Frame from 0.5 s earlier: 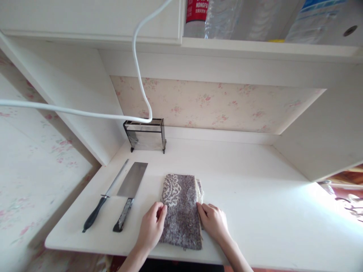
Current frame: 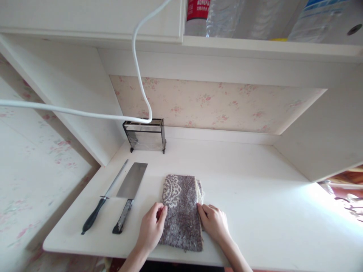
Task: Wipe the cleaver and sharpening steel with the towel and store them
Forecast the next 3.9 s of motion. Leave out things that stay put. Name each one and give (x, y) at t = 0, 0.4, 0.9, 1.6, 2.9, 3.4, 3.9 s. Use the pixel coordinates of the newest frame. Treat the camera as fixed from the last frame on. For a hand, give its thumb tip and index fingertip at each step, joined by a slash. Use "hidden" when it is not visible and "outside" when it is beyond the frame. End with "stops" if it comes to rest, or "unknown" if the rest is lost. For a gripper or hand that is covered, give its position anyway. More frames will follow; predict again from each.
metal knife holder: (145, 137) (145, 137) (145, 137) (145, 137) (146, 135) (178, 133) (188, 133)
right hand: (200, 204)/(203, 218) (200, 204)/(203, 218) (200, 204)/(203, 217) (199, 203)/(203, 217) (156, 130)/(158, 125) (192, 131)/(191, 126) (202, 131)/(201, 126)

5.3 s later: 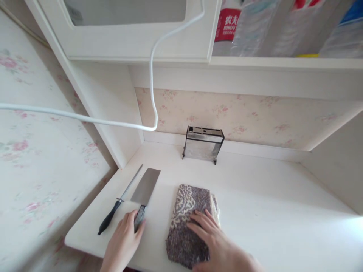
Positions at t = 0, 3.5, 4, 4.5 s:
black-handled cleaver: (143, 198) (211, 199) (203, 222) (169, 191)
gray patterned towel: (191, 224) (221, 227) (226, 205) (224, 221)
left hand: (144, 220)/(140, 212) (191, 225)/(196, 237) (183, 235)/(184, 247) (166, 219)/(163, 215)
right hand: (196, 258)/(187, 225) (222, 215)/(220, 203) (229, 190)/(227, 185) (235, 209)/(221, 212)

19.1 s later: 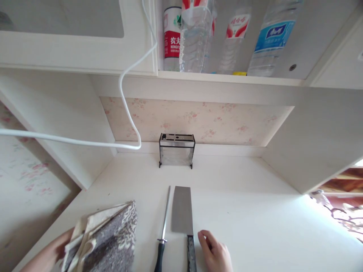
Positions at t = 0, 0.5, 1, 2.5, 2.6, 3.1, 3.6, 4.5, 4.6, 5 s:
metal knife holder: (176, 150) (176, 150) (176, 150) (185, 150) (193, 147) (224, 151) (209, 147) (192, 153) stops
right hand: (202, 233)/(197, 239) (200, 233)/(197, 239) (199, 238)/(195, 243) (202, 137)/(200, 139) (211, 135)/(208, 137) (245, 141)/(243, 141) (229, 140)/(227, 140) (208, 194)/(202, 191) (207, 230)/(195, 224) (203, 255)/(191, 251)

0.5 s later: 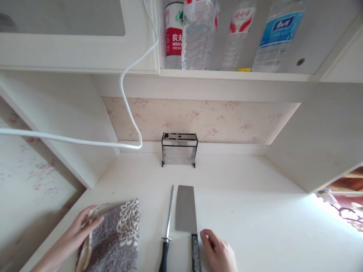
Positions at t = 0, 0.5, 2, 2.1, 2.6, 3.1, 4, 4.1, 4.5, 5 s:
metal knife holder: (179, 150) (179, 150) (188, 149) (195, 146) (227, 150) (212, 146) (195, 152) stops
black-handled cleaver: (188, 224) (188, 224) (188, 224) (188, 224) (188, 224) (188, 224) (188, 224) (188, 224) (189, 226) (223, 188)
right hand: (204, 232)/(200, 238) (203, 237)/(199, 241) (205, 136)/(202, 138) (214, 134)/(211, 136) (248, 139)/(246, 139) (233, 138)/(230, 139) (211, 193)/(205, 190) (211, 230)/(199, 223) (208, 254)/(195, 250) (220, 191)/(221, 187)

